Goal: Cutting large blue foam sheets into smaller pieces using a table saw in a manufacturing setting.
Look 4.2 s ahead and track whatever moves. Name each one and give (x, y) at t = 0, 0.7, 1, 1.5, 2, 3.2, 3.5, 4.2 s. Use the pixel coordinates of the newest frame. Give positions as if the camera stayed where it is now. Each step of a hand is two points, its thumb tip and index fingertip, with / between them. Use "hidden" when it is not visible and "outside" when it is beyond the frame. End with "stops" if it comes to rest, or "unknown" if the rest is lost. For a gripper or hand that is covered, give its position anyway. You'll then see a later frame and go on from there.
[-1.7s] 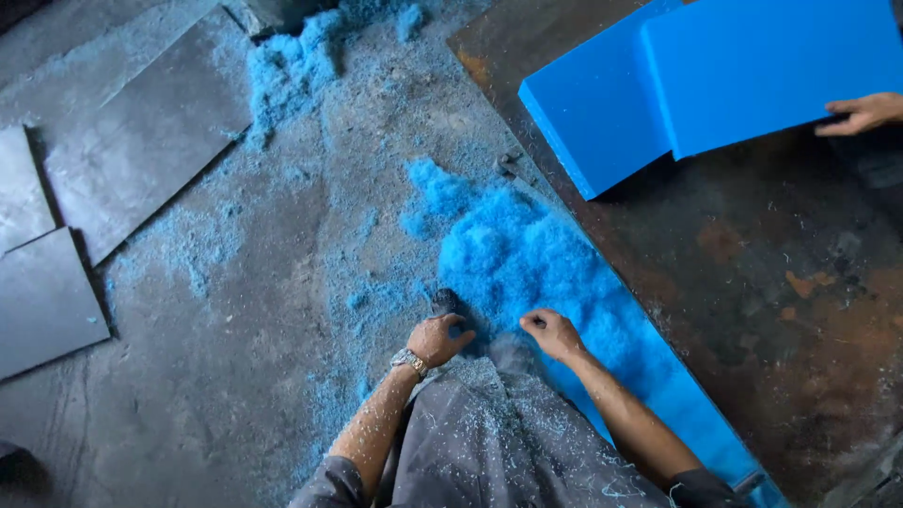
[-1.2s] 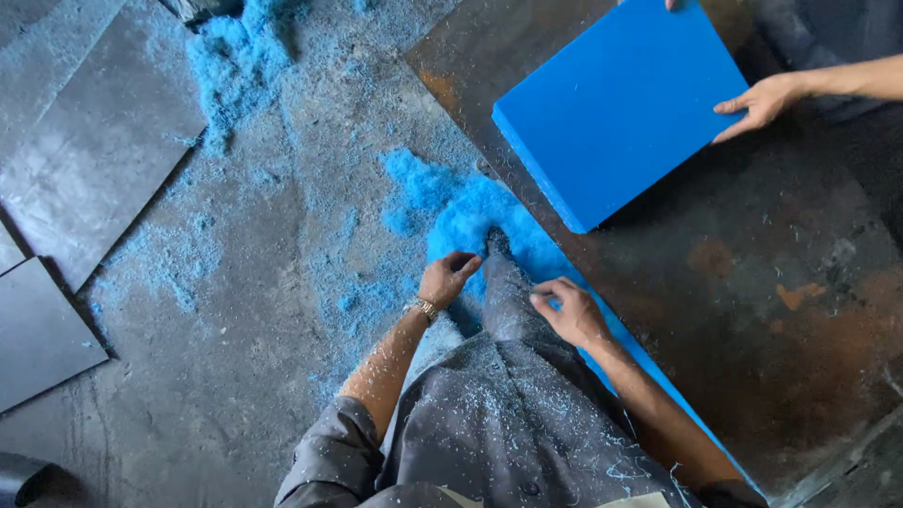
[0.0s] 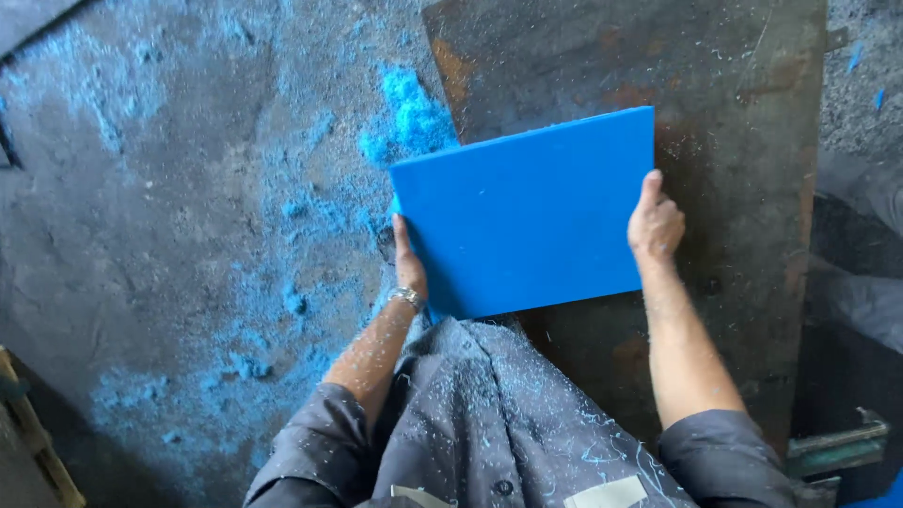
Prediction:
stack of cut blue foam panels: (526, 212) (436, 284) (284, 358) (54, 487) outside outside outside outside
left hand: (397, 223)/(402, 218) (288, 310)/(310, 291) (109, 465)/(147, 421) outside outside outside outside outside
right hand: (656, 175)/(647, 207) (525, 244)/(503, 238) (294, 318)/(297, 307) outside outside outside outside outside

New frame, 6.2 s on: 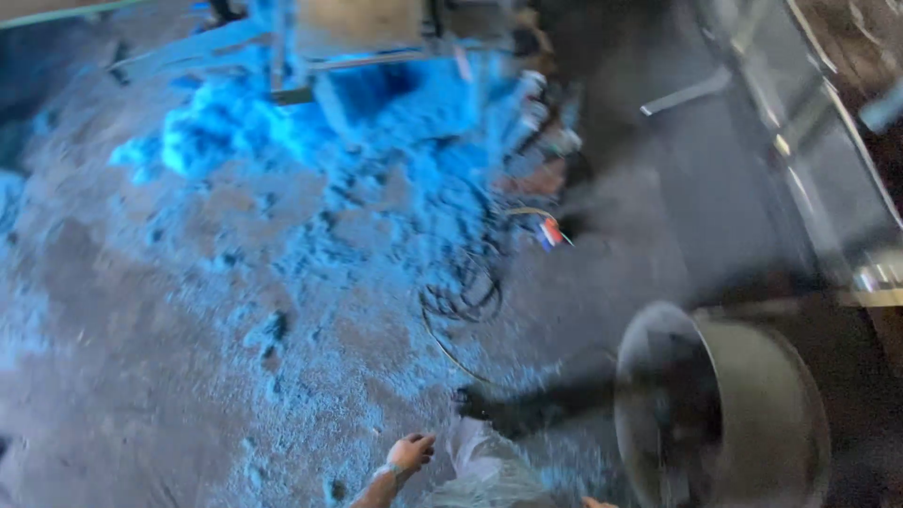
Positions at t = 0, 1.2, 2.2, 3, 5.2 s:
left hand: (435, 427)/(436, 434) (58, 121)/(70, 129) outside outside outside
right hand: (582, 489)/(588, 504) (179, 118)/(188, 128) outside outside outside

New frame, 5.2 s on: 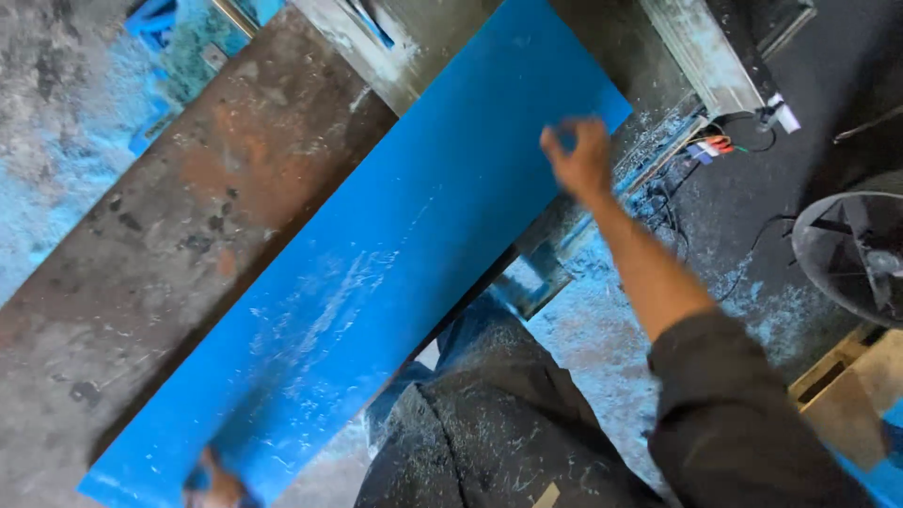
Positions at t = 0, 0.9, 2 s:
long blue foam sheet: (360, 261) (376, 283) (444, 245)
left hand: (218, 436)/(184, 478) (244, 447)/(225, 466) (193, 461)/(198, 496)
right hand: (541, 131)/(561, 126) (635, 171)/(631, 194) (614, 148)/(636, 153)

